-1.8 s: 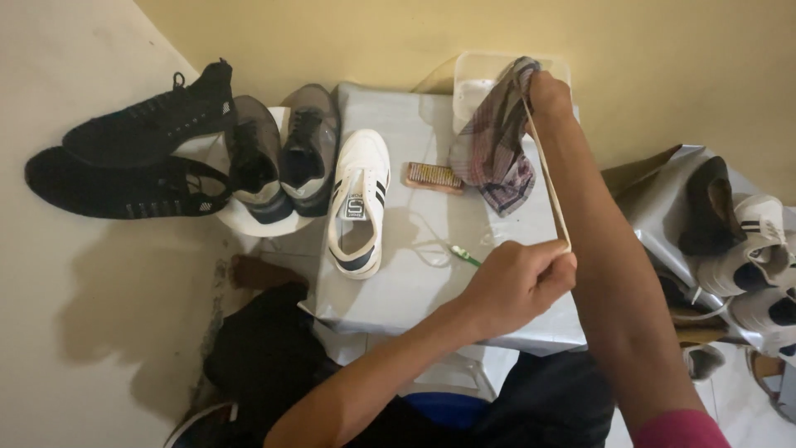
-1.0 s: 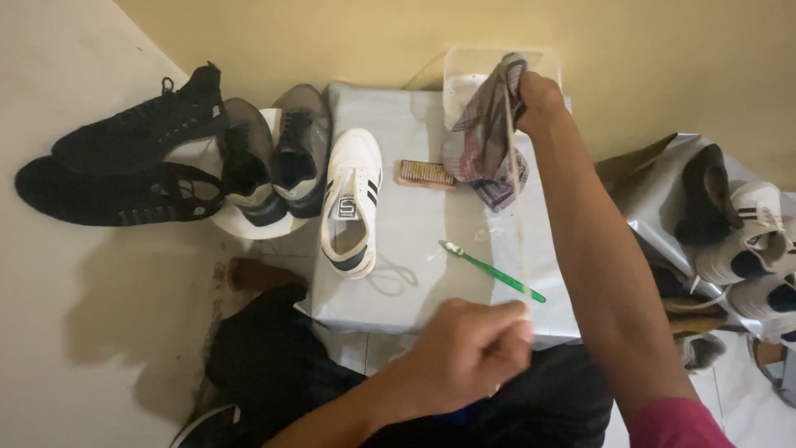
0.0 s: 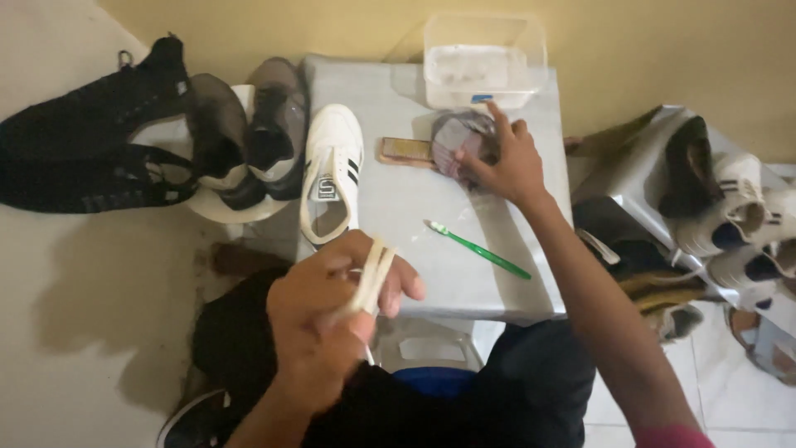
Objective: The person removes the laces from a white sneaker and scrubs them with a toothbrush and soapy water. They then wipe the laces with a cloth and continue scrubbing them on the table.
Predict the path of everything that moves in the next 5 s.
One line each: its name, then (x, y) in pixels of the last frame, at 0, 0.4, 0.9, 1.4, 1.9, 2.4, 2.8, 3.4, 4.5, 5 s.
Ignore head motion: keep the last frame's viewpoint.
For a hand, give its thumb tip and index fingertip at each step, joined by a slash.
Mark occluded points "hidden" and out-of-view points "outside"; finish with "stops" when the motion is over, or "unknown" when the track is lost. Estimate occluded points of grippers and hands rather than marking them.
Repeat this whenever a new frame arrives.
white shoelace: (372, 276) (367, 257) (286, 337) (395, 266) (403, 275) (402, 276) (401, 280) (401, 274) (390, 305) (366, 300)
plaid cloth: (463, 143) (488, 157) (498, 166) (498, 166) (498, 166) (498, 166) (498, 166) (498, 166) (408, 231) (446, 202)
green toothbrush: (480, 250) (480, 250) (473, 246) (484, 186) (483, 70) (501, 74) (556, 50) (594, 116) (538, 142) (538, 142)
left hand: (371, 312)/(383, 328) (384, 266)/(382, 270) (279, 340)/(268, 364) (413, 268)/(403, 282) (422, 275)/(402, 293) (421, 276)/(398, 296) (421, 278)/(402, 298) (420, 273)/(411, 290) (402, 303)/(394, 310) (364, 296)/(371, 302)
right hand: (457, 154)/(487, 102) (486, 165)/(513, 125) (501, 268)/(506, 258) (532, 225)/(536, 205) (518, 60)/(528, 65) (540, 56)/(552, 65) (589, 62)/(595, 68) (590, 141)/(591, 147) (389, 271)/(392, 249) (415, 228)/(423, 199)

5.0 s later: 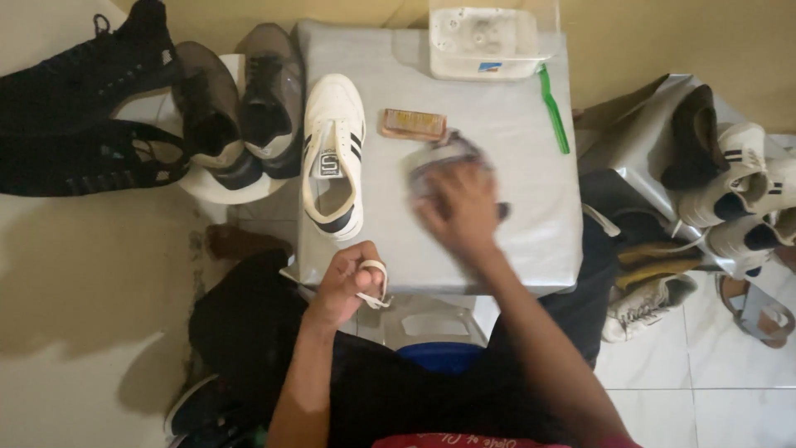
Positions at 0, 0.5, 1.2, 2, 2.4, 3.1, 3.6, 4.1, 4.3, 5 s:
white shoelace: (374, 279) (398, 277) (470, 135) (467, 92) (515, 135) (477, 124) (466, 182) (523, 166) (472, 188) (446, 199)
plaid cloth: (450, 177) (536, 170) (513, 195) (464, 221) (478, 200) (541, 180) (539, 217) stops
left hand: (373, 275)/(378, 281) (380, 270)/(399, 277) (514, 151)/(514, 120) (433, 38)/(417, 60) (569, 31)/(546, 29) (562, 43)/(537, 35) (461, 132)/(471, 147) (437, 176)/(445, 182) (432, 185)/(438, 163) (441, 190)/(437, 181)
right hand: (420, 204)/(427, 174) (501, 193)/(520, 159) (504, 213)/(514, 182) (452, 253)/(466, 210) (462, 238)/(469, 209) (512, 209)/(533, 181) (577, 124)/(537, 107) outside/(747, 16) (685, 40)/(648, 55) (466, 188)/(469, 185)

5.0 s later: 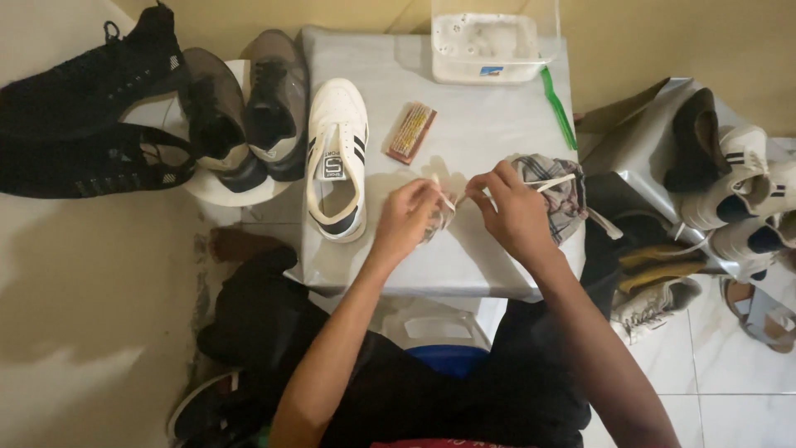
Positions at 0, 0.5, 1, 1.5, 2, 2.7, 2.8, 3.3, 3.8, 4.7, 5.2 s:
white shoelace: (448, 204) (460, 194) (477, 182) (496, 192) (441, 188) (420, 126) (384, 144) (502, 193) (510, 178) (475, 253) (424, 207)
left hand: (443, 195)/(440, 186) (461, 186)/(461, 178) (491, 142)/(500, 128) (520, 118)/(520, 113) (597, 127)/(595, 117) (187, 111)/(197, 120) (203, 111)/(213, 124) (484, 126)/(529, 121) (485, 118)/(524, 146) (423, 180)/(437, 201) (408, 184)/(432, 177)
right hand: (468, 193)/(471, 190) (476, 187)/(484, 166) (534, 134)/(546, 129) (542, 134)/(545, 126) (606, 137)/(540, 164) (658, 41)/(650, 52) (647, 47)/(638, 64) (497, 176)/(540, 198) (478, 210)/(496, 189) (511, 218)/(509, 229) (433, 229)/(436, 219)

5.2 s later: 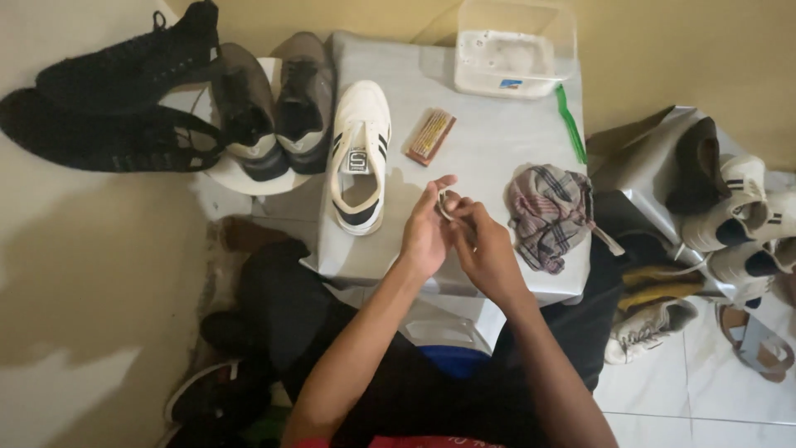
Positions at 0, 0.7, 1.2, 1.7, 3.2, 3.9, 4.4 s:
white shoelace: (444, 205) (458, 219) (445, 208) (459, 207) (459, 192) stops
green toothbrush: (571, 123) (571, 123) (571, 123) (571, 123) (498, 216) (501, 215) (515, 196)
left hand: (429, 184)/(452, 179) (443, 184)/(451, 186) (440, 210)/(440, 199) (439, 216)/(440, 207) (444, 208)/(440, 212) stops
right hand: (452, 226)/(456, 217) (460, 225)/(466, 226) (455, 214)/(461, 203) (498, 185)/(506, 179) (507, 234)/(514, 230) (509, 236)/(505, 222) (515, 231)/(518, 222)

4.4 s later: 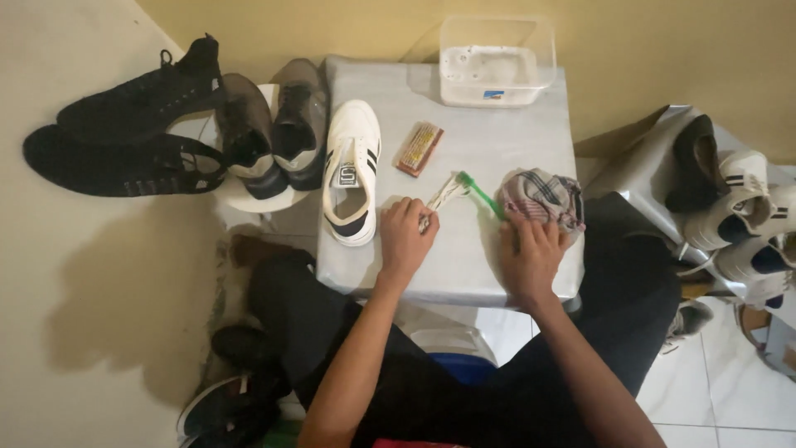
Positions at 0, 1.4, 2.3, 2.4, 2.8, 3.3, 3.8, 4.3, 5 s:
white shoelace: (444, 194) (445, 195) (442, 190) (448, 187) (446, 188) (446, 183) (454, 178) (464, 177) (487, 152)
green toothbrush: (485, 199) (481, 202) (484, 200) (470, 213) (494, 161) (517, 82) (545, 105) (537, 97) (547, 89)
left hand: (432, 215)/(426, 218) (433, 212)/(427, 214) (430, 207)/(426, 206) (430, 208)/(427, 207) (431, 207)/(427, 194) (436, 205)/(433, 191) (446, 202)/(445, 195) (449, 197)/(449, 190) (471, 176)/(483, 155)
right hand: (500, 233)/(502, 225) (495, 227)/(496, 215) (499, 228)/(505, 220) (492, 232)/(498, 225) (520, 189)/(521, 182) (548, 71)/(546, 82) (562, 135)/(563, 126) (556, 127)/(551, 121) (573, 118)/(560, 128)

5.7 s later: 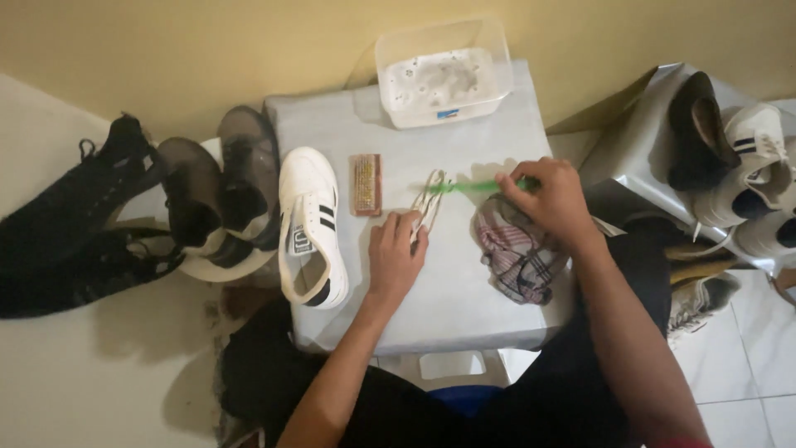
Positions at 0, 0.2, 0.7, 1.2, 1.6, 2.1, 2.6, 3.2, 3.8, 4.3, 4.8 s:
green toothbrush: (483, 187) (481, 178) (481, 175) (483, 182) (478, 189) (475, 178) (466, 177) (468, 196) (481, 182) (474, 182) (476, 187)

